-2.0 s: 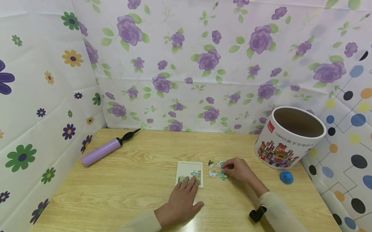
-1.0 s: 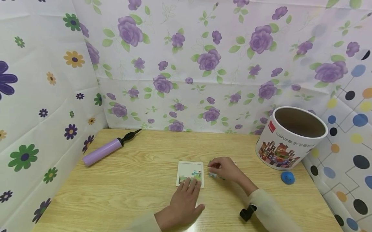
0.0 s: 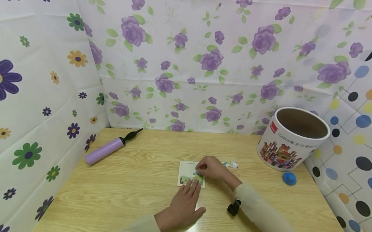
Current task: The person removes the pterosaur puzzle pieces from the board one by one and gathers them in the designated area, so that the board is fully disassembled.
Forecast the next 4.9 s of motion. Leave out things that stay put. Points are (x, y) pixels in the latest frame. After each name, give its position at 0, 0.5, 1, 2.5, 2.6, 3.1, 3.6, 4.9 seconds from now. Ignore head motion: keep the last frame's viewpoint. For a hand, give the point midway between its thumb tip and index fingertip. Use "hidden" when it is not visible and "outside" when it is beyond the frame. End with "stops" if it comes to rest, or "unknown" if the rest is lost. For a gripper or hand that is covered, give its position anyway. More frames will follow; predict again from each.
blue and white puzzle piece with red mark: (198, 174) (198, 174) (198, 174) (232, 173) (233, 173) (234, 174) (234, 175) hidden
right hand: (194, 168) (194, 170) (194, 169) (226, 167) (228, 167) (231, 170) (231, 170) (208, 168)

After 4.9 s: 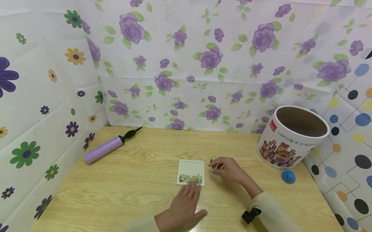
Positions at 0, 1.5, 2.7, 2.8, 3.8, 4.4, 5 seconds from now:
green puzzle piece with dark corner: (183, 178) (182, 178) (188, 175) (191, 174) (213, 178) (215, 185) (214, 185)
right hand: (207, 167) (182, 171) (187, 167) (189, 166) (210, 171) (212, 178) (211, 177)

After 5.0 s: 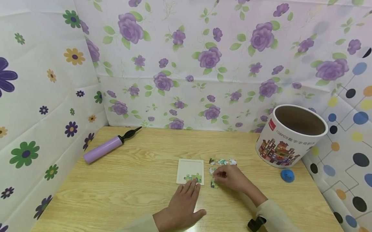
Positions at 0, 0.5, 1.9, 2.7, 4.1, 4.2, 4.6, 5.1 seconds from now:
light green puzzle edge piece: (190, 177) (190, 177) (190, 178) (189, 179) (211, 176) (215, 177) (226, 180) (226, 183)
right hand: (211, 176) (206, 174) (185, 174) (185, 174) (207, 170) (210, 171) (220, 174) (221, 178)

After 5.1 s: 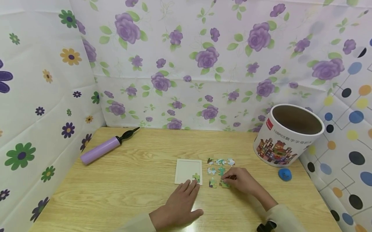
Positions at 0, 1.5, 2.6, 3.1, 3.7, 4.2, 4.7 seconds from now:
green and teal puzzle corner piece: (196, 178) (196, 178) (196, 178) (196, 177) (205, 174) (218, 177) (231, 181)
right hand: (219, 178) (209, 174) (193, 173) (193, 171) (202, 166) (214, 170) (227, 174)

